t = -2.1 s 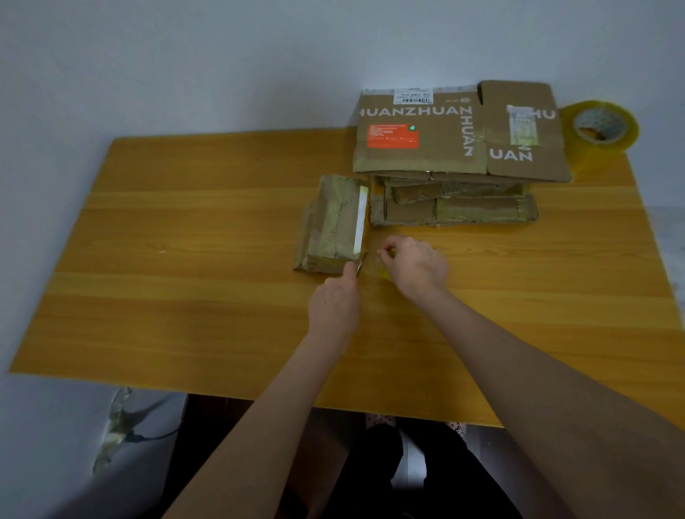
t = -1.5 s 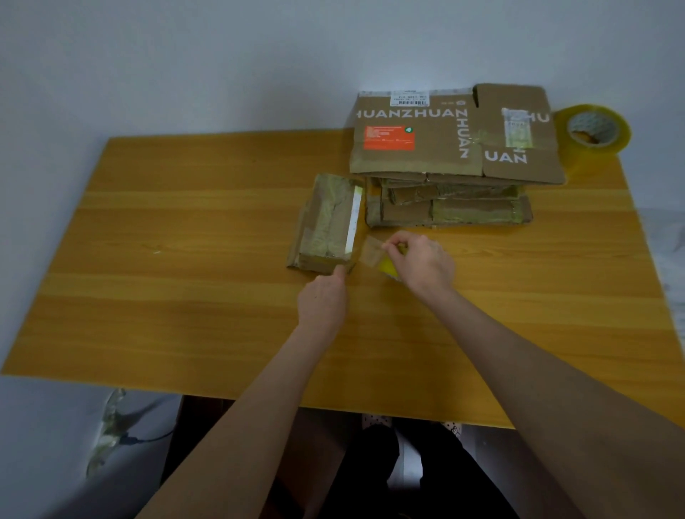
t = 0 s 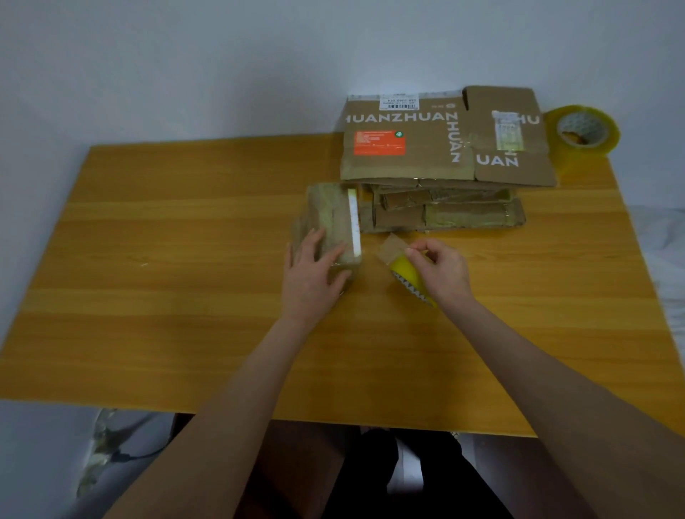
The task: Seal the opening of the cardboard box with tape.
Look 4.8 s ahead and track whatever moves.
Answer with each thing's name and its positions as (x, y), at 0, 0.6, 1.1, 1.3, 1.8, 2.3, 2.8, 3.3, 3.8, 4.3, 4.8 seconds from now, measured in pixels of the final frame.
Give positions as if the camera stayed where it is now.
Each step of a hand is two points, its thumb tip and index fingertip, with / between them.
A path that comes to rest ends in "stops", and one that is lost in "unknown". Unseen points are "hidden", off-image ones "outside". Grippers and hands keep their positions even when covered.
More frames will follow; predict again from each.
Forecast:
small brown cardboard box: (329, 227) (337, 233) (335, 226) (336, 230) (313, 229) (310, 224) (307, 223) (304, 211) (305, 254) (296, 199) (396, 269)
thin yellow tape roll: (414, 278) (445, 279) (465, 264) (478, 277) stops
left hand: (344, 271)/(342, 245) (423, 251)/(421, 248) (357, 246)/(360, 245) (321, 267)/(314, 240) (310, 269)/(288, 241) (308, 259)/(289, 239) (301, 262)/(281, 246) (320, 246)/(266, 221) (268, 273)/(270, 225) (309, 231)/(292, 218) (382, 289)/(368, 269)
right hand: (407, 247)/(407, 252) (431, 258)/(431, 255) (435, 271)/(434, 256) (374, 252)/(376, 238) (337, 258)/(342, 252) (334, 250)/(344, 254) (336, 255)/(337, 249) (343, 252)/(336, 242) (313, 238)/(321, 194) (329, 217)/(340, 201) (406, 285)/(426, 277)

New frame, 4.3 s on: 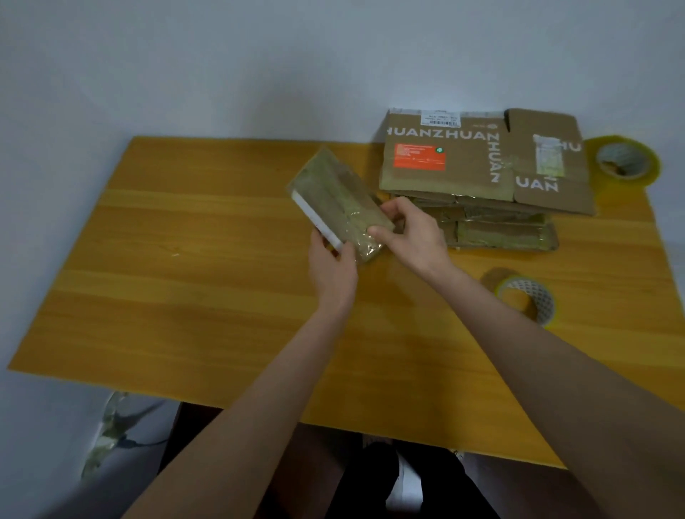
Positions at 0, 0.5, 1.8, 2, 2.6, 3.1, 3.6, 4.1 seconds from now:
small brown cardboard box: (338, 205) (427, 283) (420, 270) (425, 272) (418, 277) stops
thin yellow tape roll: (523, 302) (523, 302) (506, 285) (503, 272) (511, 248) (495, 239) (500, 292) (503, 279)
left hand: (349, 238)/(331, 223) (414, 301)/(399, 280) (423, 302)/(413, 265) (428, 273)/(417, 240) (463, 251)/(452, 238) (445, 235)/(450, 241) (429, 228)/(449, 203) (453, 224)/(459, 228)
right hand: (369, 226)/(380, 212) (438, 300)/(457, 294) (499, 299)/(503, 279) (497, 292)/(497, 269) (527, 236)/(504, 232) (511, 243)/(512, 249) (486, 265)/(483, 227) (512, 237)/(498, 251)

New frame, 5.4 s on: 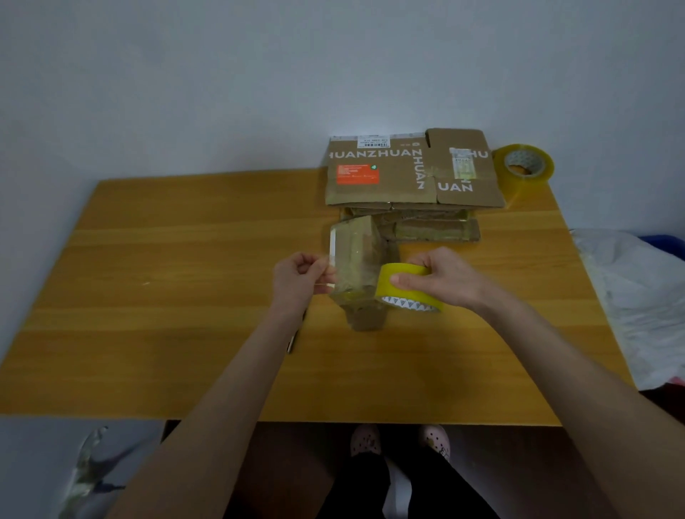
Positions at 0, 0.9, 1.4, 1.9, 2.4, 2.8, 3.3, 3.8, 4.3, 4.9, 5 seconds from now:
small brown cardboard box: (362, 268) (362, 268) (362, 268) (376, 268) (433, 266) (444, 270) (439, 267) (434, 264) (432, 264) stops
thin yellow tape roll: (409, 287) (402, 288) (408, 290) (422, 291) (467, 295) (474, 295) (477, 295) (483, 297) (497, 303) (483, 297) (481, 297)
left hand: (322, 260)/(324, 262) (297, 291)/(300, 294) (331, 282)/(332, 285) (346, 286)/(348, 282) (417, 296)/(400, 264) (420, 296)/(416, 268) (442, 305)/(443, 283) (410, 311)/(436, 276) (408, 308)/(431, 279) (419, 304)/(413, 265) (390, 295)/(378, 267)
right hand: (388, 277)/(409, 287) (382, 272)/(391, 264) (392, 274)/(403, 271) (408, 278)/(417, 274) (454, 281)/(460, 280) (462, 279)/(466, 276) (460, 286)/(466, 284) (471, 292)/(471, 279) (477, 294)/(484, 285) (464, 282)/(465, 284) (464, 281)/(465, 284)

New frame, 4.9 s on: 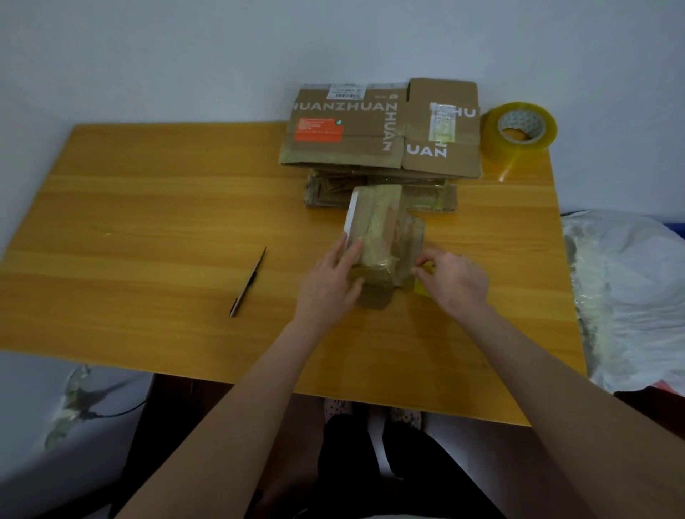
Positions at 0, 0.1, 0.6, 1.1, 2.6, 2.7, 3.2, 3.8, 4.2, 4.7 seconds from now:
thin yellow tape roll: (432, 279) (431, 279) (431, 279) (433, 280) (440, 283) (439, 282) (433, 277) (449, 272) (456, 271) (477, 271)
slim metal utility knife: (248, 282) (248, 282) (256, 278) (269, 275) (384, 306) (378, 305) (359, 306) stops
left hand: (360, 280)/(358, 238) (331, 268)/(321, 237) (256, 290)/(251, 292) (268, 279)/(263, 275) (371, 299)/(376, 292) (362, 299)/(367, 292) (360, 251)/(362, 240) (451, 248)/(448, 243) (450, 240)/(446, 244) (325, 245)/(322, 228)
right hand: (412, 261)/(417, 263) (413, 260)/(416, 263) (408, 256)/(413, 259) (412, 258)/(416, 262) (441, 250)/(441, 258) (434, 250)/(437, 256) (431, 248)/(433, 249) (458, 255)/(457, 250) (459, 256)/(455, 245) (458, 282)/(448, 240)

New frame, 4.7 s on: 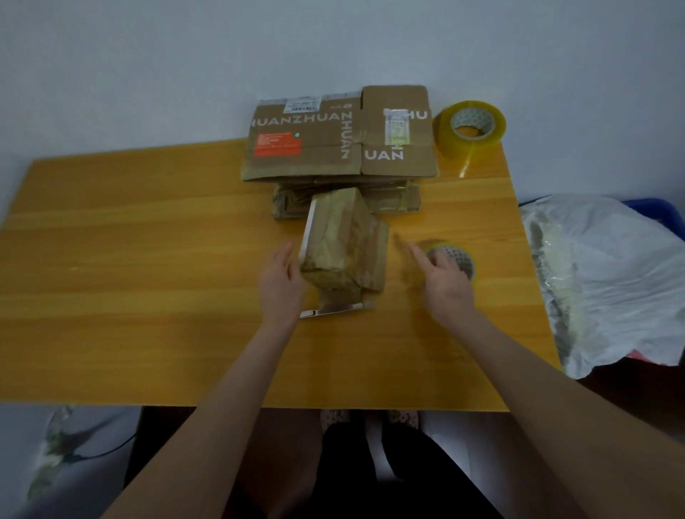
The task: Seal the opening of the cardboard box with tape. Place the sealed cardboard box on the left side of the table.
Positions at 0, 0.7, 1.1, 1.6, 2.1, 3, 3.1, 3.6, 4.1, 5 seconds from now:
small brown cardboard box: (341, 243) (345, 246) (344, 244) (344, 242) (346, 242) (275, 222) (246, 220) (98, 206) (39, 187) (10, 167)
left hand: (291, 257)/(288, 241) (309, 283)/(312, 249) (326, 282)/(317, 249) (333, 271)/(311, 248) (340, 249)/(325, 252) (233, 183)/(252, 207) (204, 197)/(220, 211) (11, 188)/(48, 199) outside outside
right hand: (427, 278)/(413, 239) (373, 274)/(361, 242) (355, 281)/(355, 260) (348, 266)/(359, 244) (351, 250)/(368, 224) (291, 197)/(292, 210) (257, 204)/(263, 208) (57, 216)/(95, 201) (16, 196)/(42, 183) (3, 197)/(36, 176)

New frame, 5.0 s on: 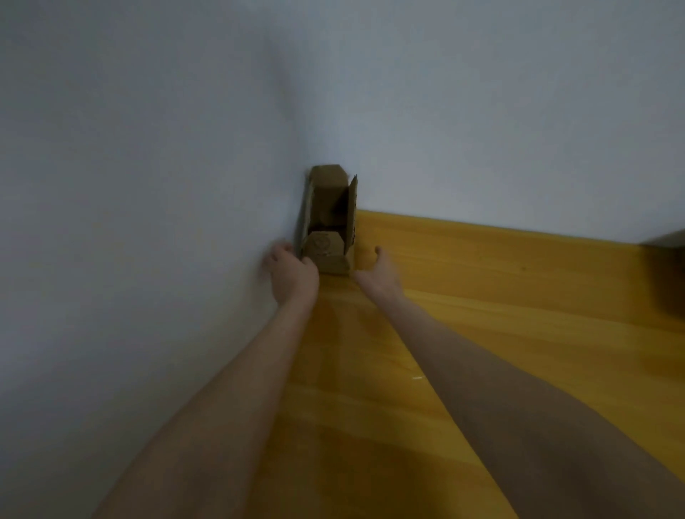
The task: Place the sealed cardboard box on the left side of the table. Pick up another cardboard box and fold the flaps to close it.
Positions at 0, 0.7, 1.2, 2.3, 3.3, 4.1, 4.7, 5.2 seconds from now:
left hand: (300, 258)/(288, 244) (570, 341)/(562, 295) outside outside outside outside outside outside
right hand: (354, 272)/(379, 246) (647, 357)/(647, 307) outside outside outside outside outside outside

